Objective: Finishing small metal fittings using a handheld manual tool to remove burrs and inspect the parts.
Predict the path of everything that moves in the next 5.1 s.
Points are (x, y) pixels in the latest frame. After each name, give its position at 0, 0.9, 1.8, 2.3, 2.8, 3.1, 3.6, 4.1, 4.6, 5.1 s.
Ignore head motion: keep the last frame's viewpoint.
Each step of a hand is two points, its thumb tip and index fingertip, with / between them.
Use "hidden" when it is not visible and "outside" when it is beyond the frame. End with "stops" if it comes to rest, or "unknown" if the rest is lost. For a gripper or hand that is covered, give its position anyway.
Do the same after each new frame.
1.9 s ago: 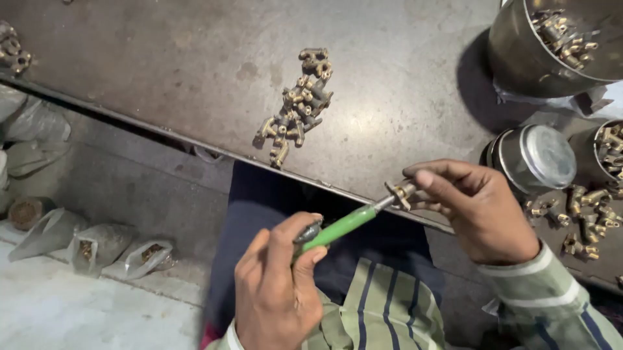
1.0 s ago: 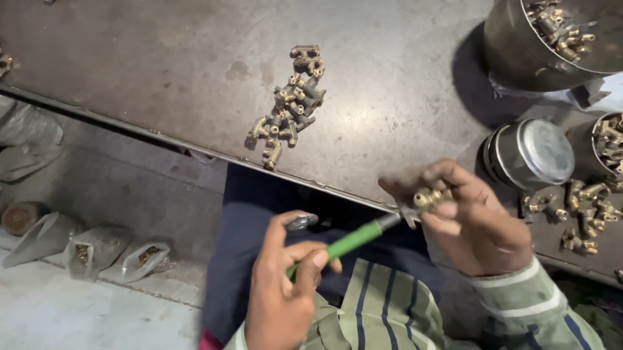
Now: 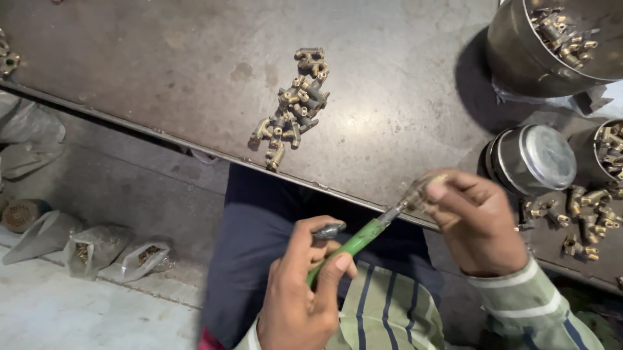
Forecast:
green-handled hand tool: (358, 241) (350, 240) (347, 244) (435, 242) (231, 228) (275, 226) (335, 235) (317, 234) (364, 249) (450, 290)
brass valve fitting: (419, 194) (414, 198) (397, 237) hidden hidden hidden hidden hidden hidden hidden
brass valve fitting: (274, 157) (274, 157) (274, 157) (274, 157) (263, 155) (332, 165) (373, 187) (366, 192) (388, 272) hidden
left hand: (342, 254)/(333, 225) (342, 252)/(327, 218) (326, 251)/(321, 197) (421, 258)/(395, 205) (227, 251)/(195, 224) (259, 239)/(228, 212) (318, 244)/(310, 214) (309, 239)/(290, 208) (350, 254)/(336, 210) (334, 253)/(353, 200)
right hand: (438, 191)/(427, 191) (425, 204)/(415, 190) (479, 164)/(445, 170) (430, 175)/(420, 171) (261, 162)/(262, 152) (349, 171)/(345, 168) (382, 218)/(382, 204) (389, 183)/(376, 168) (390, 227)/(368, 215) (420, 247)/(404, 220)

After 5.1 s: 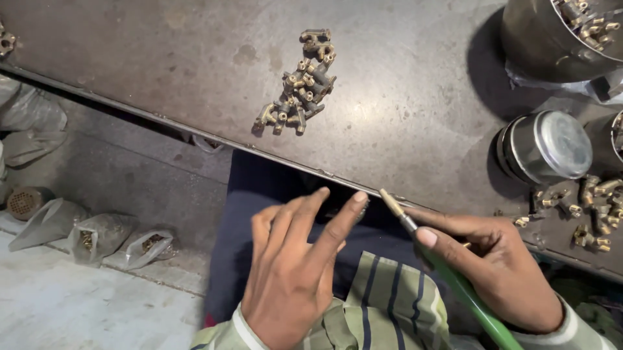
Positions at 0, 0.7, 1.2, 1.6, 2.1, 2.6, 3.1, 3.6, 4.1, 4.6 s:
green-handled hand tool: (458, 284) (454, 284) (356, 209) (372, 214) (347, 225) (356, 233) (343, 233) (340, 235) (346, 227) (356, 239)
brass valve fitting: hidden hidden hidden (428, 180) (409, 188) (416, 194) (413, 193) (410, 190) (425, 184) (413, 188)
left hand: (337, 246)/(357, 191) (328, 247)/(379, 195) (346, 234)/(324, 199) (342, 234)/(340, 208) (317, 234)/(308, 197) (331, 244)/(324, 213) (322, 239)/(321, 217) (328, 245)/(316, 210) (314, 244)/(329, 223) (330, 249)/(327, 221)
right hand: (426, 240)/(409, 212) (425, 238)/(400, 218) (399, 193)/(384, 183) (452, 165)/(429, 157) (432, 189)/(417, 169) (434, 195)/(420, 178) (429, 196)/(416, 183) (575, 112)/(522, 87) (442, 191)/(430, 172) (431, 186)/(416, 175)

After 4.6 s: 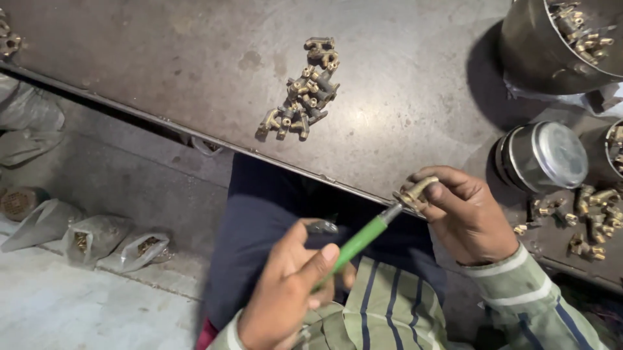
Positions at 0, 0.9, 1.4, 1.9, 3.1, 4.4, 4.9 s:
green-handled hand tool: (358, 242) (365, 236) (354, 227) (355, 235) (335, 231) (343, 213) (309, 250)
brass valve fitting: (415, 192) (433, 174) (408, 190) (403, 193) hidden hidden hidden
brass valve fitting: hidden hidden hidden hidden hidden (384, 177) (357, 203)
left hand: (333, 252)/(329, 224) (345, 244)/(337, 217) (341, 243)/(330, 216) (343, 244)/(327, 205) (322, 239)/(303, 202) (329, 234)/(324, 191) (305, 260)/(284, 214)
right hand: (432, 190)/(417, 179) (462, 161)/(441, 157) (426, 187)/(405, 177) (415, 202)/(403, 181) (605, 83)/outside (398, 190)/(394, 181) (415, 191)/(412, 188)

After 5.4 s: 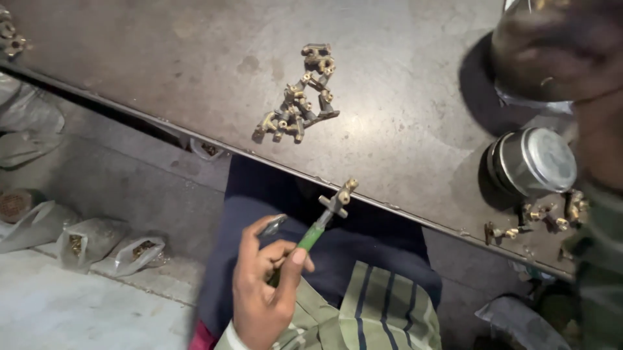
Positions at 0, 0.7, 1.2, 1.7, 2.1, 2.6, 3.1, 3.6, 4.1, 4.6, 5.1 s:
green-handled hand tool: (308, 242) (336, 233) (442, 263) (449, 284) (448, 284) (401, 237) (348, 211) (342, 213) (340, 212) (345, 203) (351, 200)
brass valve fitting: (340, 198) (417, 162) hidden hidden hidden hidden hidden (425, 168) (406, 172) stops
left hand: (298, 249)/(282, 222) (324, 237)/(312, 202) (358, 256)/(338, 190) (317, 230)/(370, 192) (332, 245)/(377, 196) (379, 260)/(343, 186) (317, 218)/(298, 185) (316, 226)/(301, 203) (314, 224)/(303, 193) (312, 220)/(309, 189) (322, 209)/(317, 193)
right hand: (598, 51)/(558, 63) (424, 159)/(409, 141) (423, 217)/(406, 199) (414, 239)/(395, 216) (417, 235)/(392, 212) (394, 183)/(377, 179) (368, 191)/(357, 187) (451, 159)/(425, 151) (434, 172)/(410, 162) (429, 159)/(407, 163) (422, 167)/(409, 162)

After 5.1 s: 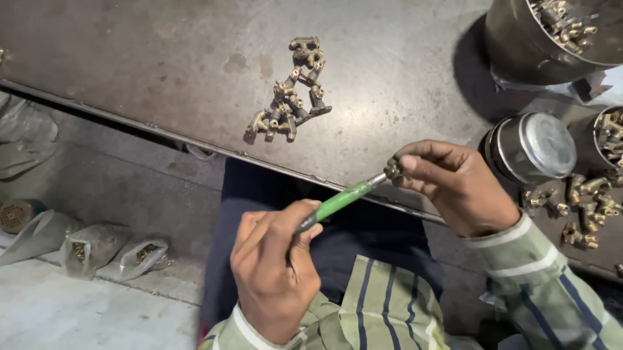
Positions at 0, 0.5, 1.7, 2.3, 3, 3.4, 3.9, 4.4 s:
green-handled hand tool: (338, 202) (347, 212) (347, 222) (347, 218) (354, 247) (351, 235) (566, 146) (298, 204)
brass valve fitting: (395, 169) (399, 167) (404, 173) (397, 187) (449, 148) (401, 193) hidden hidden
left hand: (309, 212)/(300, 197) (331, 221)/(317, 196) (337, 229)/(331, 195) (328, 238)/(334, 218) (338, 234)/(349, 209) (339, 250)/(333, 205) (530, 220)/(509, 97) (299, 219)/(267, 179)
right hand: (414, 162)/(401, 157) (415, 166)/(401, 146) (425, 163)/(411, 160) (414, 185)/(402, 178) (482, 142)/(459, 147) (413, 195)/(402, 185) (431, 164)/(410, 170) (363, 131)/(363, 120)

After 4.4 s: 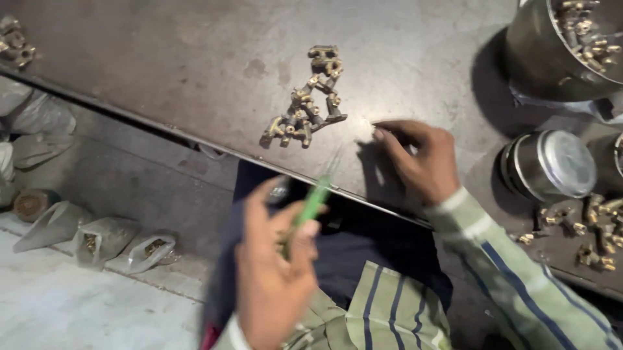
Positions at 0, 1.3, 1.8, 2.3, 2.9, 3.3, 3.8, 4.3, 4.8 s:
green-handled hand tool: (311, 207) (330, 243) (329, 231) (352, 235) (453, 290) (458, 295) (462, 290) (445, 272) (342, 226)
brass valve fitting: (334, 109) (365, 202) (375, 193) (433, 200) hidden hidden hidden hidden (439, 178)
left hand: (312, 222)/(282, 181) (328, 249)/(314, 214) (322, 238)/(310, 201) (349, 244)/(321, 193) (366, 257)/(356, 187) (360, 247)/(383, 193) (355, 246)/(377, 192) (376, 252)/(359, 176) (322, 232)/(308, 206)
right hand: (379, 136)/(379, 125) (378, 210)/(379, 193) (405, 184)/(397, 163) (416, 200)/(407, 179) (427, 239)/(407, 208) (432, 250)/(409, 223) (442, 238)/(409, 218) (435, 219)/(399, 199) (460, 167)/(434, 158)

